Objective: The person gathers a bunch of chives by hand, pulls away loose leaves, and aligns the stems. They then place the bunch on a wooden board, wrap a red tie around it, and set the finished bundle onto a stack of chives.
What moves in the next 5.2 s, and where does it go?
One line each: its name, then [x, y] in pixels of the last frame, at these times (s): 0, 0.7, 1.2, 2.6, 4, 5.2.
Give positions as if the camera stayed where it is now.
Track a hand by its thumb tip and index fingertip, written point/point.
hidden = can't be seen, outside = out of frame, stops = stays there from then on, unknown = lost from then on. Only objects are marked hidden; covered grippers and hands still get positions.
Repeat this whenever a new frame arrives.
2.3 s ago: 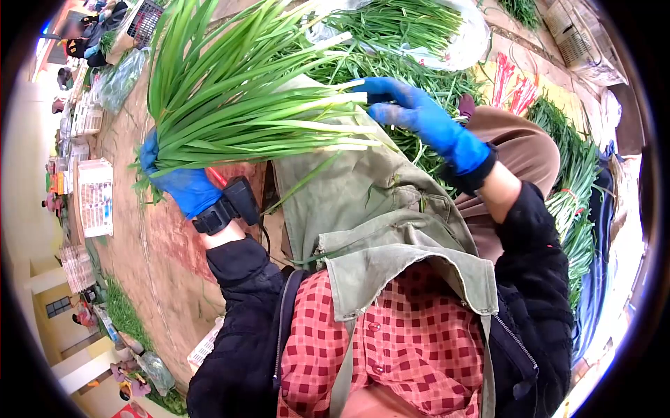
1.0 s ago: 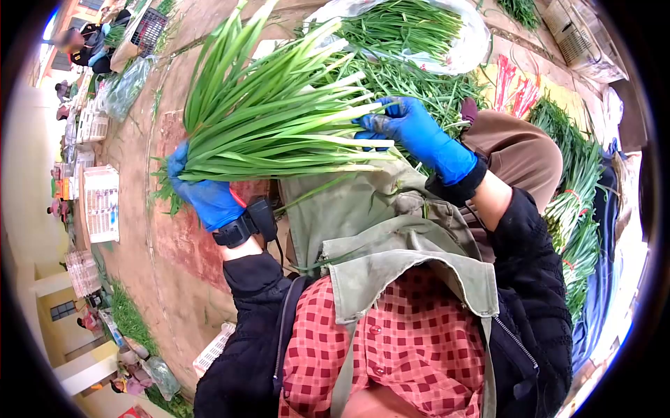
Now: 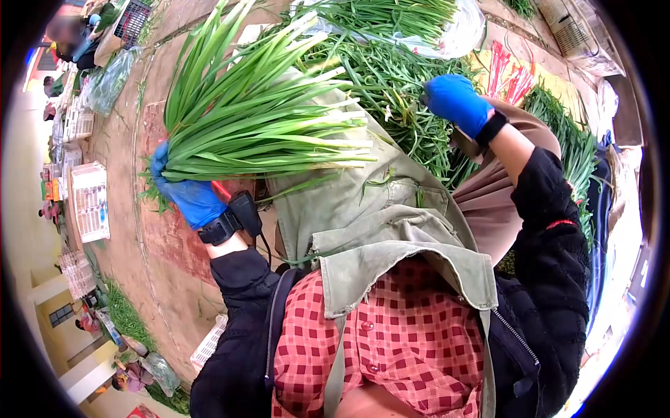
bunch of green chives: [249, 117] [254, 114] [246, 116] [227, 99] [165, 156] outside
left hand: [160, 157]/[166, 142] [160, 158]/[158, 145] [152, 152]/[151, 156] [132, 139]/[130, 131] [105, 169]/[92, 163] unknown
right hand: [409, 91]/[411, 82] [407, 88]/[407, 81] [346, 135]/[344, 114] [408, 103]/[404, 88] [195, 109]/[199, 89] outside

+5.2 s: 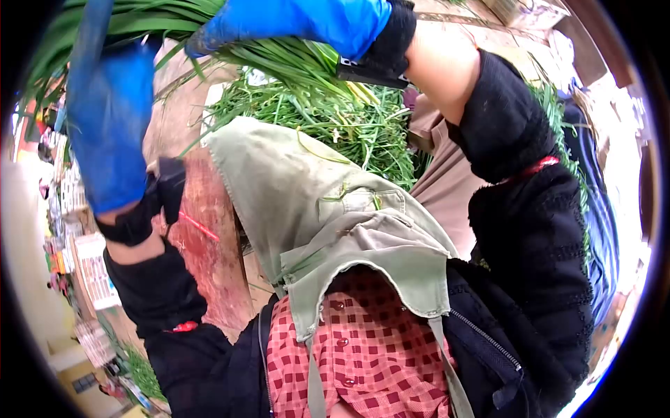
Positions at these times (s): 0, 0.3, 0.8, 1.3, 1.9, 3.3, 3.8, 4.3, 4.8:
bunch of green chives: [204, 23] [208, 114] [184, 140] [181, 152] [181, 151] [174, 158] [163, 152] [172, 149] [181, 160]
left hand: [128, 30]/[127, 4] [129, 85]/[145, 55] [106, 148]/[112, 125] [114, 164]/[122, 146] [113, 163]/[122, 146] [109, 192]/[111, 172] [115, 192]/[121, 171] [122, 183]/[128, 161] [128, 195]/[134, 175]
right hand: [189, 70]/[179, 33] [195, 111]/[190, 109] [268, 78]/[257, 78] [297, 77]/[310, 85] [256, 47]/[251, 43] [319, 96]/[324, 94] [300, 92]/[298, 90] [233, 127]/[226, 119] [276, 65]/[274, 74]

